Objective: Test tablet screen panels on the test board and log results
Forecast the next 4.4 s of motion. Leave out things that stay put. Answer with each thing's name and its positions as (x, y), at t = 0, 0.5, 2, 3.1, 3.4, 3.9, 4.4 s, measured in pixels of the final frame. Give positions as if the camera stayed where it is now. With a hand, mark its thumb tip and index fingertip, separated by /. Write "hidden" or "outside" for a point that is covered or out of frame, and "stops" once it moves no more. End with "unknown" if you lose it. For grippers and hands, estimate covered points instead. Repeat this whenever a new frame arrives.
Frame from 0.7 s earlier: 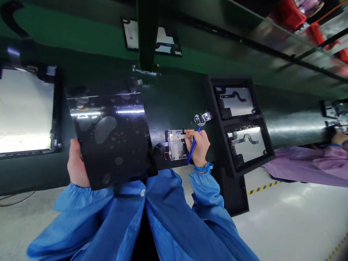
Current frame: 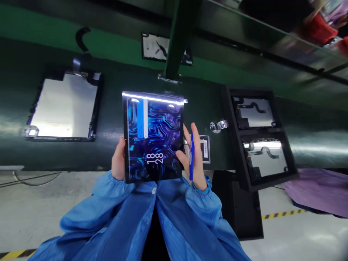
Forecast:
tablet screen panel with flex cable: (153, 137) (155, 139) (163, 150) (166, 152) (167, 154) (165, 147) (160, 140)
blue pen: (192, 156) (190, 160) (212, 159) (208, 116) (208, 116) (223, 120) (170, 154)
left hand: (125, 134)/(140, 133) (125, 139)/(144, 138) (144, 152)/(155, 156) unknown
right hand: (178, 149)/(194, 125) (171, 154)/(195, 128) (179, 146)/(191, 160) (202, 102)/(198, 93) (202, 101)/(197, 94) (221, 102)/(209, 99) (155, 157)/(151, 143)

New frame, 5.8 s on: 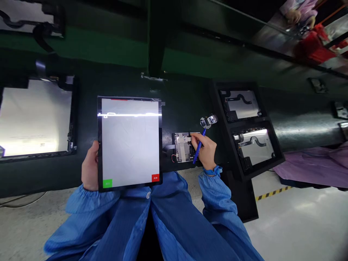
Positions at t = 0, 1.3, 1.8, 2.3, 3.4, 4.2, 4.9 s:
tablet screen panel with flex cable: (130, 143) (129, 143) (127, 81) (125, 1) (20, 37) stops
tablet screen panel with flex cable: (36, 117) (36, 117) (36, 117) (36, 117) outside (144, 138) (149, 140)
blue pen: (199, 147) (185, 147) (211, 135) (213, 136) (214, 134) (224, 146) (202, 138)
right hand: (194, 137)/(190, 135) (180, 145)/(181, 143) (208, 126)/(211, 116) (212, 127)/(217, 115) (212, 125)/(215, 115) (222, 132)/(220, 120) (193, 118)/(187, 114)

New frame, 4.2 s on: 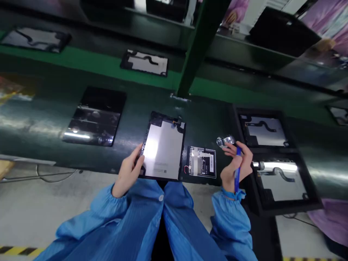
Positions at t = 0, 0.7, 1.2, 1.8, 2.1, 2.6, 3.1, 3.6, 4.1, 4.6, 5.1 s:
tablet screen panel with flex cable: (164, 146) (165, 149) (113, 132) (166, 144) (165, 147) (165, 146) (166, 146) (166, 149) (166, 147) stops
blue pen: (238, 169) (216, 156) (212, 152) (191, 158) (193, 167) (191, 180) (205, 178) (195, 166) (200, 172) (211, 181) (202, 168)
left hand: (143, 156)/(142, 144) (166, 181)/(174, 174) (89, 128)/(90, 141) (137, 119)/(139, 108) (144, 164)/(171, 167) (166, 162)/(174, 162) (171, 169)/(182, 154) (167, 149)/(173, 150) (172, 159)/(181, 155) (183, 165)/(186, 161) (182, 160)/(183, 159)
right hand: (236, 154)/(235, 143) (209, 137)/(204, 133) (196, 137)/(198, 129) (185, 147)/(194, 134) (190, 155)/(194, 141) (176, 171)/(182, 152) (190, 162)/(193, 155) (186, 150)/(191, 133) (185, 158)/(185, 154) (195, 165)/(198, 162) (196, 158)/(198, 155)

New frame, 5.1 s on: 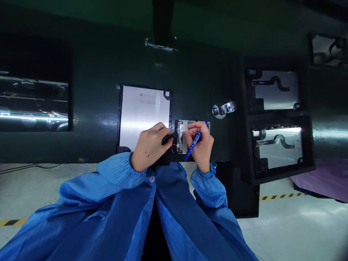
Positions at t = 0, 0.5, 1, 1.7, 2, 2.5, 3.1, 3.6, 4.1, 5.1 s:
tablet screen panel with flex cable: (145, 122) (145, 122) (146, 122) (146, 121) (146, 122) (145, 123) (144, 127) (197, 132) (120, 124) (124, 124)
blue pen: (194, 144) (194, 144) (194, 144) (194, 144) (194, 144) (188, 139) (179, 145) (247, 144) (209, 149) (207, 141)
left hand: (169, 136)/(170, 136) (169, 136)/(170, 136) (170, 136)/(171, 135) (170, 136)/(171, 135) (170, 136)/(172, 135) (171, 136)/(173, 136) (99, 134)/(110, 127) (140, 129)/(152, 125) (83, 116)/(99, 115) (85, 113)/(105, 111)
right hand: (187, 133)/(188, 129) (188, 133)/(189, 129) (188, 133)/(188, 130) (188, 133)/(189, 130) (188, 133)/(188, 130) (178, 131)/(183, 129) (163, 160)/(169, 117) (223, 127)/(232, 103) (199, 126)/(199, 116) (202, 126)/(201, 130)

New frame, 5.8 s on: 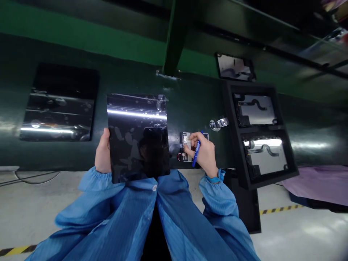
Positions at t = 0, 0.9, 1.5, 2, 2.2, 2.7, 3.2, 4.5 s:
tablet screen panel with flex cable: (139, 137) (157, 166) (129, 111) (80, 104) stops
tablet screen panel with flex cable: (60, 102) (60, 102) (13, 72) outside (128, 117) (149, 132) stops
blue pen: (196, 152) (197, 129) (159, 105) (146, 105) (209, 151) (176, 161) (180, 160) (202, 156)
left hand: (109, 125)/(117, 124) (134, 158)/(146, 158) (13, 107)/outside unknown
right hand: (186, 145)/(190, 142) (179, 123)/(162, 121) (144, 108)/(148, 90) (121, 93)/(124, 77) (186, 108)/(172, 103) (148, 150)/(159, 158) (156, 147)/(164, 157) (193, 139)/(197, 144)

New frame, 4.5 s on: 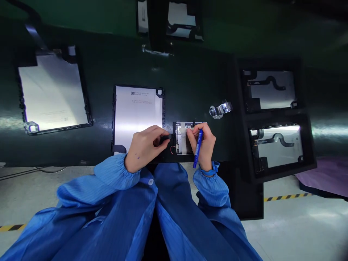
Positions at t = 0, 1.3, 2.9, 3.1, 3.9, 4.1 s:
tablet screen panel with flex cable: (138, 122) (143, 123) (134, 138) hidden (117, 127) (119, 126)
blue pen: (198, 148) (196, 148) (174, 151) (232, 150) (213, 149) (205, 149)
right hand: (187, 129)/(193, 135) (186, 131)/(191, 135) (157, 161)/(164, 116) (212, 146)/(209, 101) (206, 128)/(204, 124) (203, 130)/(198, 131)

